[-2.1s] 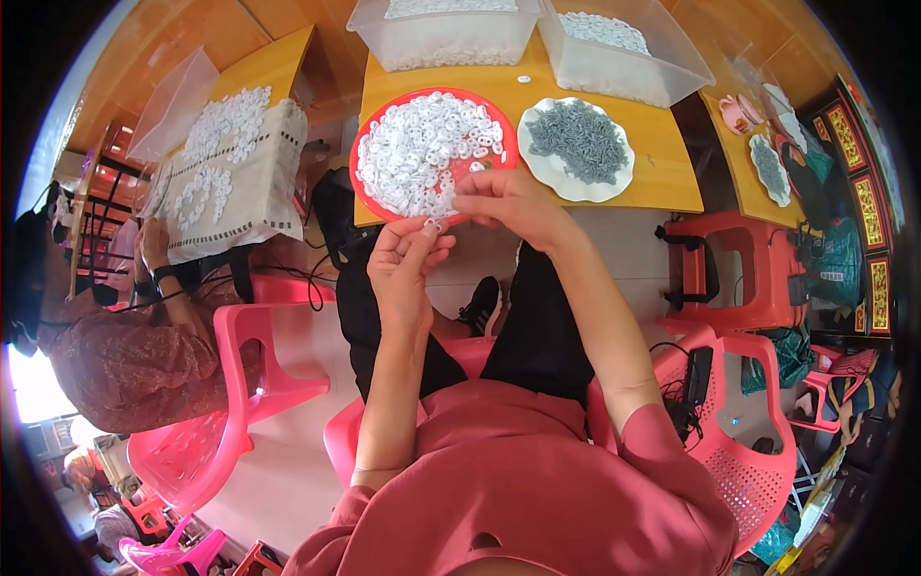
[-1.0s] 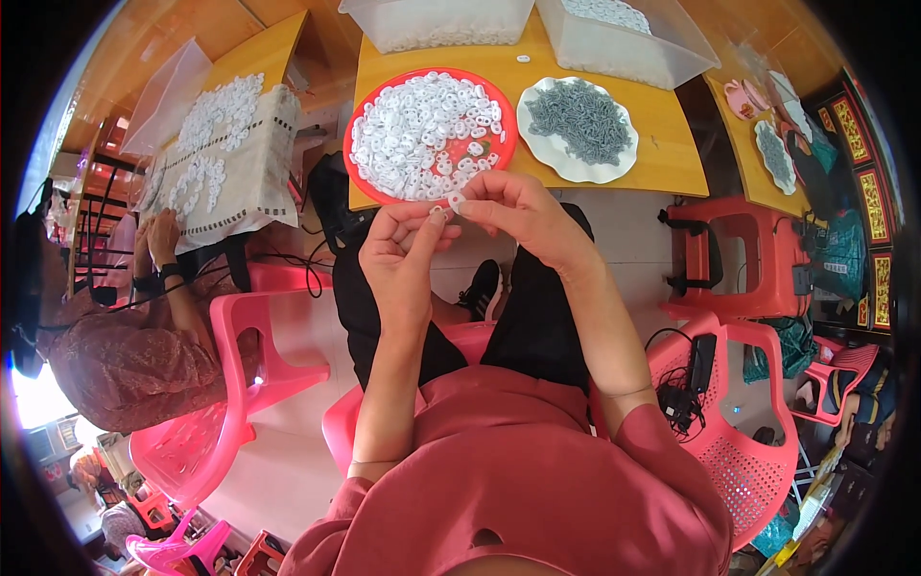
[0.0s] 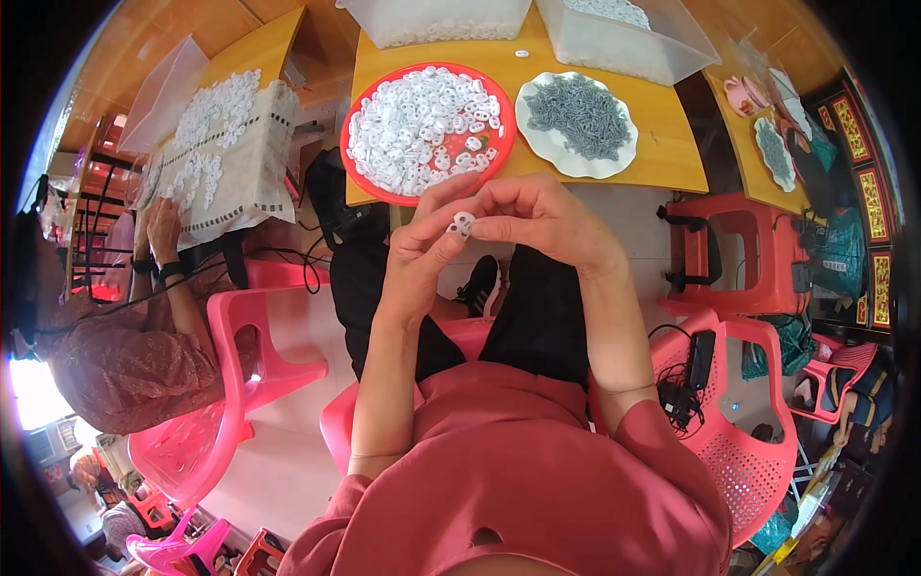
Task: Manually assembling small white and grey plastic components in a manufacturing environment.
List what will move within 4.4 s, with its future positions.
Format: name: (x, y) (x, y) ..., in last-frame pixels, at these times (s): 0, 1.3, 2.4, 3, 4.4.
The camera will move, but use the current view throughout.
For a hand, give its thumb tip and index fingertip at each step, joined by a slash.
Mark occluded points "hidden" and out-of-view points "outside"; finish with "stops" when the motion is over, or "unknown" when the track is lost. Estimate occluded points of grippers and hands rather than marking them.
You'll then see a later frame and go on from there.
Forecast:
white plastic cord-lock plunger: (456, 229) (427, 229) hidden hidden hidden
white plastic cord-lock housing: (463, 220) (425, 217) (417, 209) (418, 204) hidden
left hand: (475, 240)/(483, 202) (410, 225)/(437, 194) (402, 213)/(424, 186) (415, 210)/(430, 185) (414, 205)/(420, 193)
right hand: (481, 230)/(472, 227) (437, 237)/(450, 219) (438, 212)/(437, 232) (468, 193)/(423, 214) (501, 124)/(498, 118)

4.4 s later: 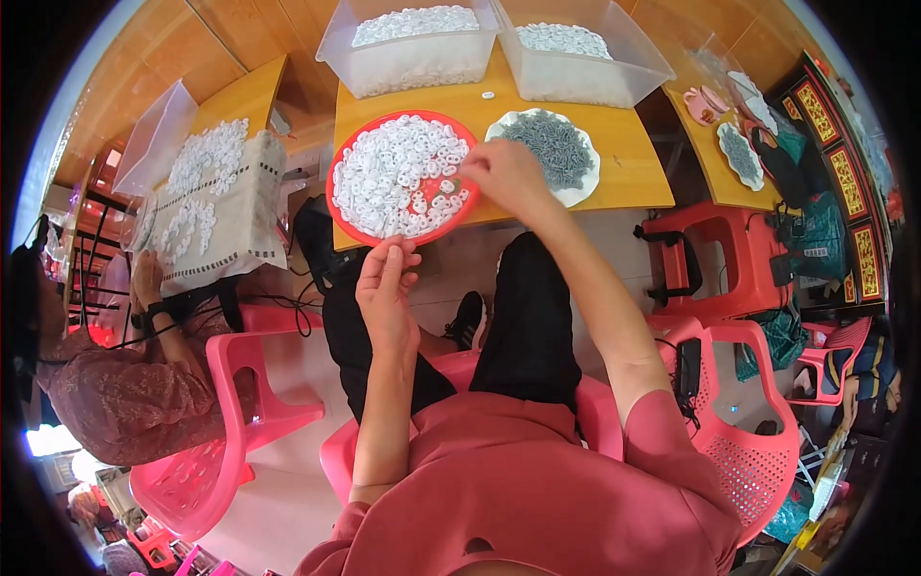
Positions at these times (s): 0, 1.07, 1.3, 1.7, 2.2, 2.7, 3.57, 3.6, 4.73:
left hand: (396, 248)/(401, 237) (416, 226)/(409, 211) (416, 236)/(412, 223) (395, 237)/(405, 230) (434, 247)/(439, 246) (428, 249)/(432, 242) stops
right hand: (470, 166)/(468, 161) (447, 177)/(449, 173) (435, 188)/(441, 184) (420, 214)/(427, 207) (524, 192)/(524, 189) (551, 167)/(549, 168) (542, 176)/(544, 177) (542, 177)/(544, 177) (451, 245)/(447, 227)

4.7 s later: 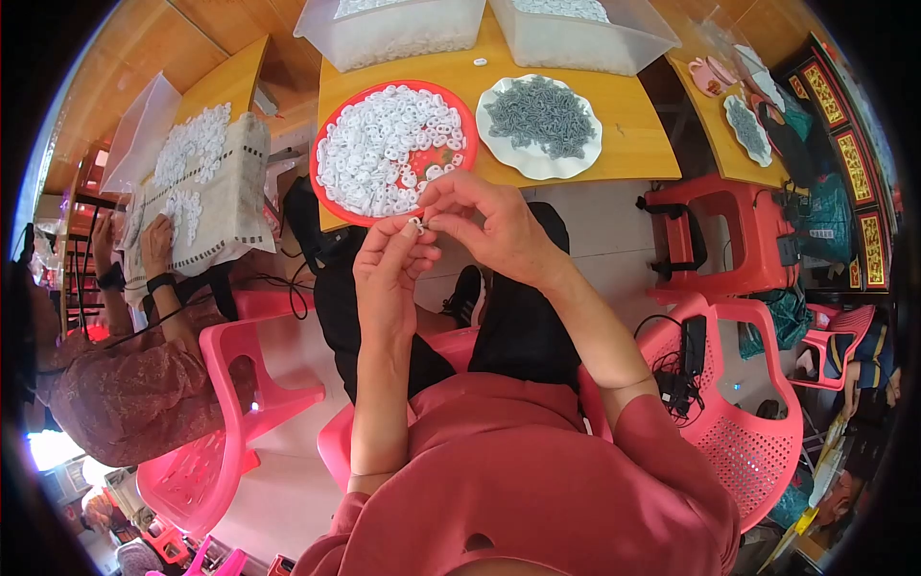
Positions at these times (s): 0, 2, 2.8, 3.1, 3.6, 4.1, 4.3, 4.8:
right hand: (440, 221)/(435, 201) (439, 222)/(434, 204) (449, 207)/(445, 202) (439, 223)/(437, 215) (450, 223)/(450, 218) (445, 227)/(446, 221) (449, 217)/(449, 211) (457, 143)/(465, 142)

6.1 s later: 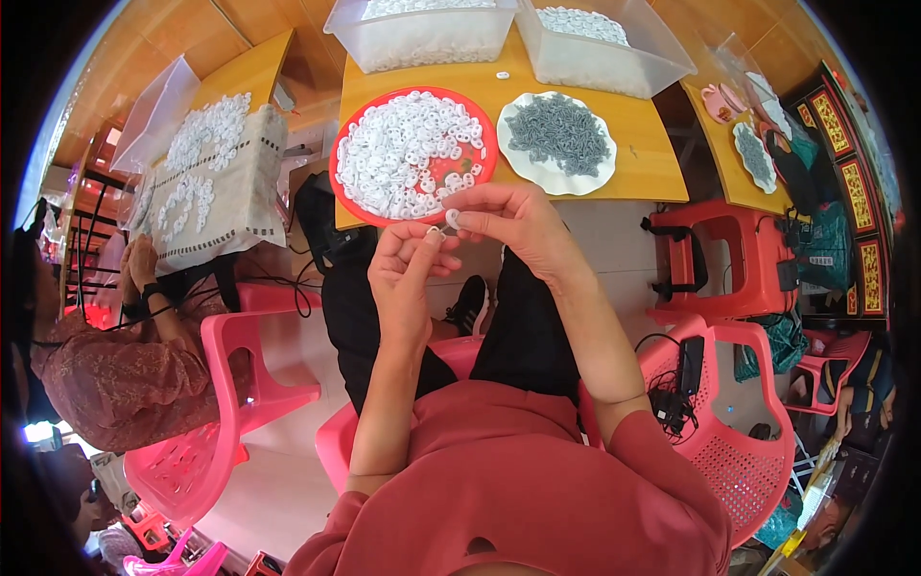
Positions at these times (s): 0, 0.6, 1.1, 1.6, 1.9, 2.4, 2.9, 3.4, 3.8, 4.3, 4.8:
white plastic cord-lock plunger: (435, 232) (433, 233) (435, 234) (435, 250) (424, 242) (433, 250) (418, 259) (415, 268) (419, 263) hidden hidden
white plastic cord-lock housing: (453, 217) (447, 223) (442, 227) (438, 240) (429, 235) (426, 239) (415, 247) (414, 257) (417, 252) (413, 245) (411, 254)
left hand: (435, 234)/(435, 231) (439, 237)/(434, 233) (441, 238)/(435, 234) (443, 252)/(454, 221) (430, 242)/(444, 218) (425, 244)/(437, 217) (401, 259)/(416, 224) (398, 266)/(423, 236) (399, 261)/(427, 236) (397, 243)/(424, 223) (392, 256)/(422, 248)
right hand: (465, 220)/(451, 206) (459, 225)/(446, 212) (459, 225)/(447, 215) (455, 235)/(478, 216) (449, 232)/(458, 231) (443, 237)/(443, 257) (430, 268)/(448, 256) (425, 274)/(443, 264) (424, 270)/(437, 258) (423, 255)/(431, 246) (417, 269)/(431, 261)

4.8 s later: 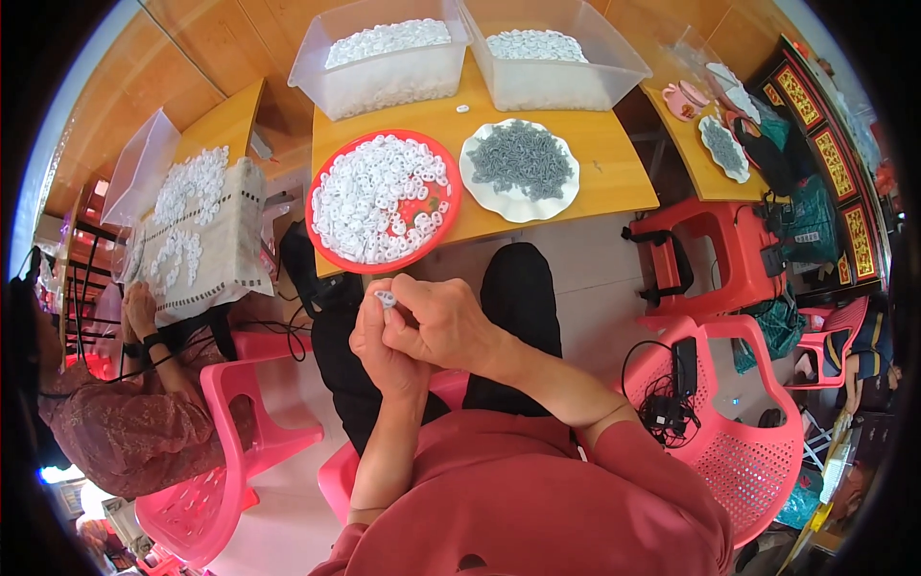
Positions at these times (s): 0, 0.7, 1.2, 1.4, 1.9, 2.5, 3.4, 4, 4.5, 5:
white plastic cord-lock housing: (386, 298) (385, 291) (381, 299) (385, 294) (377, 297) (381, 298) (369, 294) (377, 289) (381, 284) (413, 261)
left hand: (369, 302)/(396, 291) (380, 295)/(398, 266) (380, 303)/(396, 275) (379, 304)/(397, 273) (359, 310)/(383, 277) (364, 306)/(389, 284) (351, 298)/(377, 273) (363, 293)/(388, 267) (376, 285)/(391, 261) (357, 292)/(373, 287)
right hand: (392, 312)/(404, 304) (398, 287)/(393, 307) (396, 293)/(394, 314) (401, 290)/(394, 306) (393, 316)/(392, 299) (392, 312)/(396, 297) (390, 302)/(388, 289) (399, 273)/(392, 302) (407, 264)/(394, 289) (426, 237)/(430, 257)

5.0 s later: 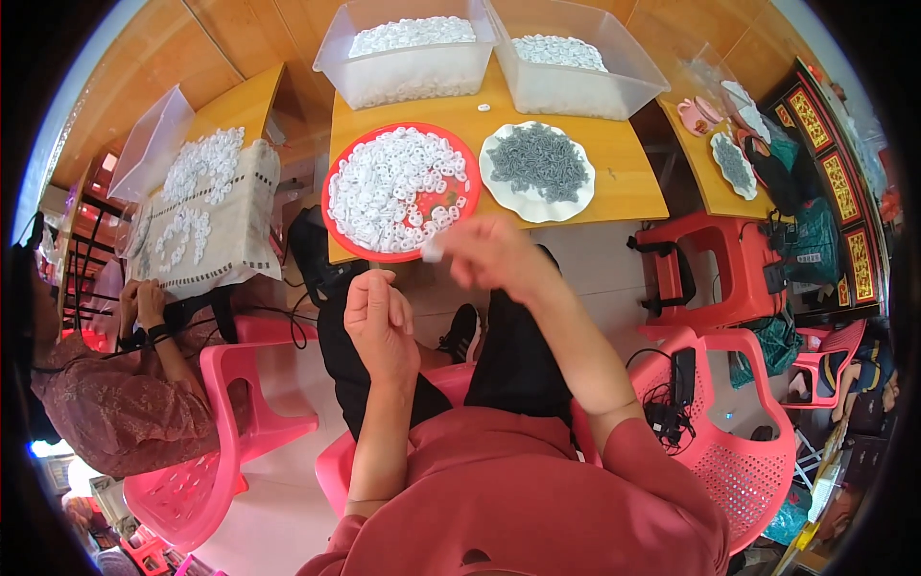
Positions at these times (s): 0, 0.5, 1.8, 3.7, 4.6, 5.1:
white plastic cord-lock plunger: hidden hidden hidden (444, 294) (417, 283) (420, 284)
left hand: (374, 278)/(390, 273) (418, 518)/(659, 443) (455, 417)/(478, 422) (444, 294)/(448, 282) (416, 288)/(417, 272) (419, 288)/(418, 272)
right hand: (448, 227)/(449, 248) (472, 191)/(455, 190) (457, 183)/(456, 184) (539, 184)/(542, 184) (441, 284)/(432, 259) (445, 278)/(435, 261)

